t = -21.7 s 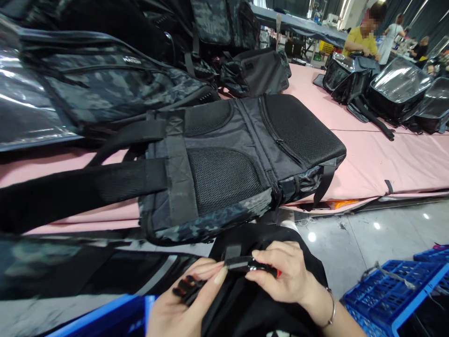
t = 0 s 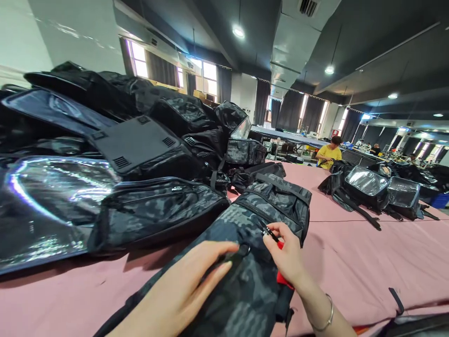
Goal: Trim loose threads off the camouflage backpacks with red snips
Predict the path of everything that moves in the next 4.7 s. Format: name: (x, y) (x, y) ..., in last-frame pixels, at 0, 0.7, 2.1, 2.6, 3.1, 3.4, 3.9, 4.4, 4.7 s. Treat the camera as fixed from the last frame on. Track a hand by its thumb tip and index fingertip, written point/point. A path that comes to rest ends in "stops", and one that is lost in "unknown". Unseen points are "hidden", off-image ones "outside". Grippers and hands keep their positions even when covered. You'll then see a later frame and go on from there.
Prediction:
red thread snips: (274, 239) (267, 259) (265, 259) (271, 257) (267, 262) (268, 261) (268, 261) (267, 261) (276, 259)
camouflage backpack: (242, 248) (249, 247) (250, 246) stops
left hand: (234, 263)/(242, 245) (236, 255)/(232, 258) (242, 271)/(233, 264) (243, 274)/(235, 265) (244, 275)/(236, 264) stops
right hand: (265, 239)/(263, 232) (266, 264)/(263, 255) (262, 265)/(262, 258) (266, 264)/(265, 256) (266, 269)/(263, 261) (266, 269)/(262, 260) (265, 267)/(262, 259) (265, 264)/(263, 257) (269, 262)/(265, 260)

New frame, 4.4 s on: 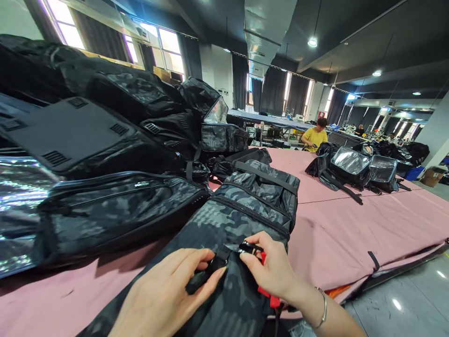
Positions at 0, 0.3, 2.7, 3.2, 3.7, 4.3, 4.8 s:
red thread snips: (248, 249) (256, 247) (287, 247) (264, 214) (252, 223) (254, 230) (246, 241)
camouflage backpack: (228, 236) (228, 237) (226, 241) (241, 262) (273, 273) (275, 268) (272, 272)
right hand: (245, 253)/(244, 246) (248, 250)/(245, 249) (279, 248)/(277, 249) (250, 215)/(254, 221) (246, 224)/(244, 221) (249, 229)/(244, 225) (228, 247)/(228, 248)

